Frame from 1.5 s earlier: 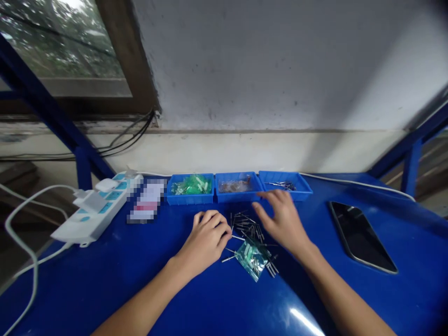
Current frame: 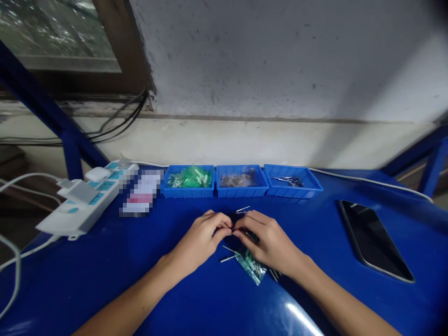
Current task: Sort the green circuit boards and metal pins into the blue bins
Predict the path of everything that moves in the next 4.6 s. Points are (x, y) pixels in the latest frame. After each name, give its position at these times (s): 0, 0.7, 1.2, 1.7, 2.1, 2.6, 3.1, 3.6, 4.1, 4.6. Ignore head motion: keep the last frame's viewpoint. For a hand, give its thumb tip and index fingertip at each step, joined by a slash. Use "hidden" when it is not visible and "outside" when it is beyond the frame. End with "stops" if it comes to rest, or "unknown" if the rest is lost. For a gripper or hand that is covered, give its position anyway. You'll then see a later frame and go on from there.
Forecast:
small clear bag of green circuit boards: (252, 266) (252, 266) (252, 266) (252, 266) (252, 266) (231, 248) (226, 241) (230, 248) stops
metal pin: (232, 230) (233, 220) hidden hidden hidden hidden hidden hidden hidden hidden
metal pin: hidden hidden (232, 226) (228, 226) (293, 181) hidden hidden hidden hidden hidden
metal pin: hidden hidden hidden hidden hidden hidden hidden (220, 218) (223, 221) (281, 181)
left hand: (227, 227)/(230, 231) (224, 217)/(226, 217) (224, 223)/(223, 230) (221, 215)/(219, 230) (264, 235)/(260, 217) (228, 222)/(233, 227) (206, 217)/(211, 213) (213, 218)/(215, 220) (216, 215)/(214, 232) (210, 212)/(211, 210)
right hand: (239, 232)/(234, 229) (249, 219)/(243, 219) (265, 205)/(263, 195) (241, 228)/(237, 229) (293, 192)/(293, 183) (231, 273)/(232, 217) (226, 246)/(222, 225) (234, 222)/(231, 216) (233, 225)/(231, 224) (285, 182)/(292, 176)

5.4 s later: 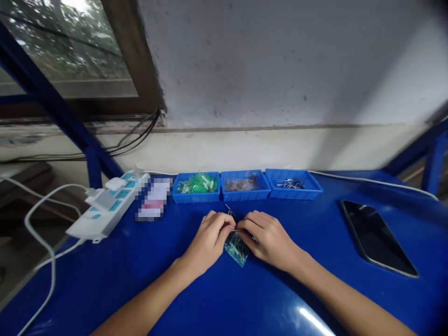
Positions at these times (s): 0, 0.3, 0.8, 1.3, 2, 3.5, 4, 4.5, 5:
metal pin: hidden hidden (226, 209) (284, 182) hidden hidden hidden hidden hidden
metal pin: hidden hidden hidden hidden (240, 223) (231, 221) hidden hidden hidden
metal pin: hidden hidden hidden hidden hidden hidden hidden (220, 227) (229, 226)
left hand: (228, 226)/(231, 230) (219, 212)/(230, 206) (219, 209)/(219, 214) (226, 211)/(222, 214) (235, 220)/(238, 225) (225, 221)/(230, 220) (218, 222)/(222, 221) (211, 225)/(212, 231) (224, 218)/(219, 230)
right hand: (238, 233)/(237, 232) (263, 206)/(263, 210) (253, 216)/(251, 209) (278, 192)/(278, 192) (241, 225)/(241, 225) (244, 230)/(233, 224) (271, 205)/(259, 201) (248, 216)/(244, 209) (235, 234)/(236, 230)

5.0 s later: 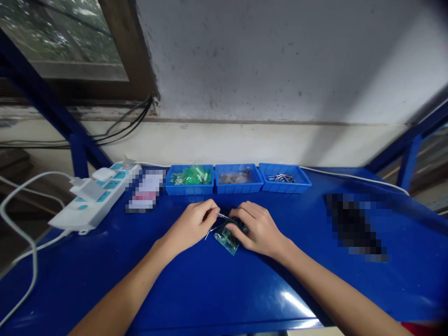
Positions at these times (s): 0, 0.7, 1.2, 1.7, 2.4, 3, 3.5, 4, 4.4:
small clear bag of green circuit boards: (228, 237) (228, 237) (228, 237) (228, 237) (231, 225) (246, 197) (232, 204) (241, 165) (175, 152)
left hand: (219, 208)/(214, 219) (216, 215)/(216, 218) (218, 203)/(215, 213) (221, 207)/(218, 218) (231, 227)/(233, 224) (232, 221)/(233, 232) (224, 211)/(225, 211) (238, 256)/(238, 214) (242, 247)/(252, 226)
right hand: (230, 224)/(230, 220) (256, 195)/(255, 193) (229, 221)/(231, 217) (234, 221)/(234, 223) (252, 203)/(251, 193) (256, 199)/(253, 202) (242, 223)/(234, 213) (246, 172)/(238, 163) (183, 156)/(177, 151)

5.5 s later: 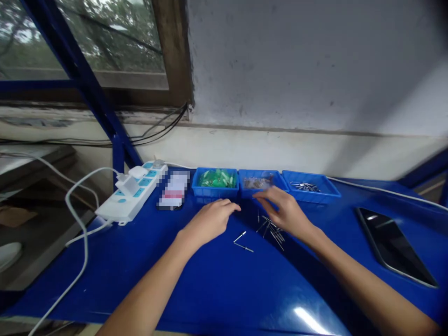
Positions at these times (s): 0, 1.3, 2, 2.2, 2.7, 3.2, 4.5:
metal pin: hidden (250, 218) (318, 186) hidden hidden hidden hidden
metal pin: (239, 237) (239, 237) (244, 234) (245, 233) (256, 224) (313, 182) hidden
metal pin: (244, 247) (244, 247) (244, 247) (244, 247) (244, 247) (239, 235) (311, 187)
left hand: (230, 213)/(242, 210) (248, 215)/(248, 219) (252, 233)/(250, 225) (247, 234)/(246, 234) (255, 222)/(258, 214) (237, 243)/(237, 237) (261, 212)/(257, 214)
right hand: (260, 201)/(252, 199) (258, 241)/(252, 225) (316, 187)/(313, 199) (311, 184)/(315, 197) (263, 233)/(258, 227) (317, 184)/(317, 189) (301, 191)/(300, 184)

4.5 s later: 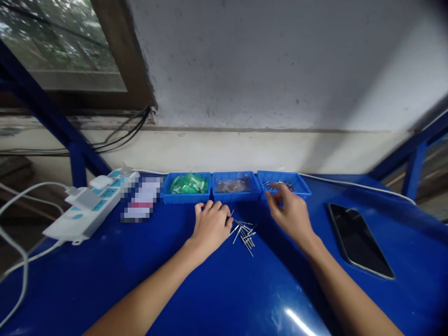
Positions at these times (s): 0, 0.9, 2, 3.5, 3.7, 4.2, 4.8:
metal pin: (232, 214) (235, 223) hidden hidden hidden hidden hidden
metal pin: hidden hidden hidden (230, 226) (275, 186) hidden hidden
metal pin: hidden hidden hidden hidden hidden (234, 240) (230, 221)
left hand: (231, 218)/(227, 220) (229, 220)/(231, 225) (222, 211)/(223, 223) (225, 224)/(228, 228) (229, 228)/(238, 227) (229, 238)/(228, 241) (222, 220)/(226, 223)
right hand: (268, 194)/(269, 186) (239, 220)/(237, 223) (243, 217)/(239, 218) (238, 224)/(235, 225) (280, 191)/(276, 191) (242, 215)/(239, 206) (237, 222)/(234, 222)

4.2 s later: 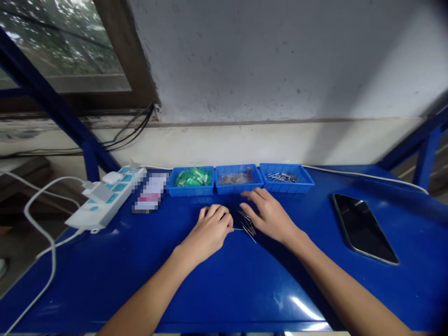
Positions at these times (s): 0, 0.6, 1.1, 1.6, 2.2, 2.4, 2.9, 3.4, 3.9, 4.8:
metal pin: (237, 229) (233, 210) (230, 213) hidden hidden hidden hidden hidden hidden hidden
metal pin: hidden hidden hidden hidden hidden (225, 220) (229, 218) (226, 211) (274, 178) hidden
left hand: (232, 227)/(231, 229) (225, 209)/(229, 212) (224, 212)/(224, 224) (266, 240)/(265, 209) (223, 216)/(229, 214) (222, 220)/(224, 220) (222, 219)/(227, 219) (222, 211)/(222, 219) (220, 218)/(223, 223) (216, 208)/(221, 208)
right hand: (244, 204)/(241, 196) (239, 210)/(237, 211) (236, 214)/(234, 217) (292, 170)/(296, 167) (237, 214)/(234, 208) (232, 222)/(229, 216) (237, 215)/(232, 217) (232, 214)/(230, 218) (273, 183)/(275, 181) (230, 217)/(230, 220)

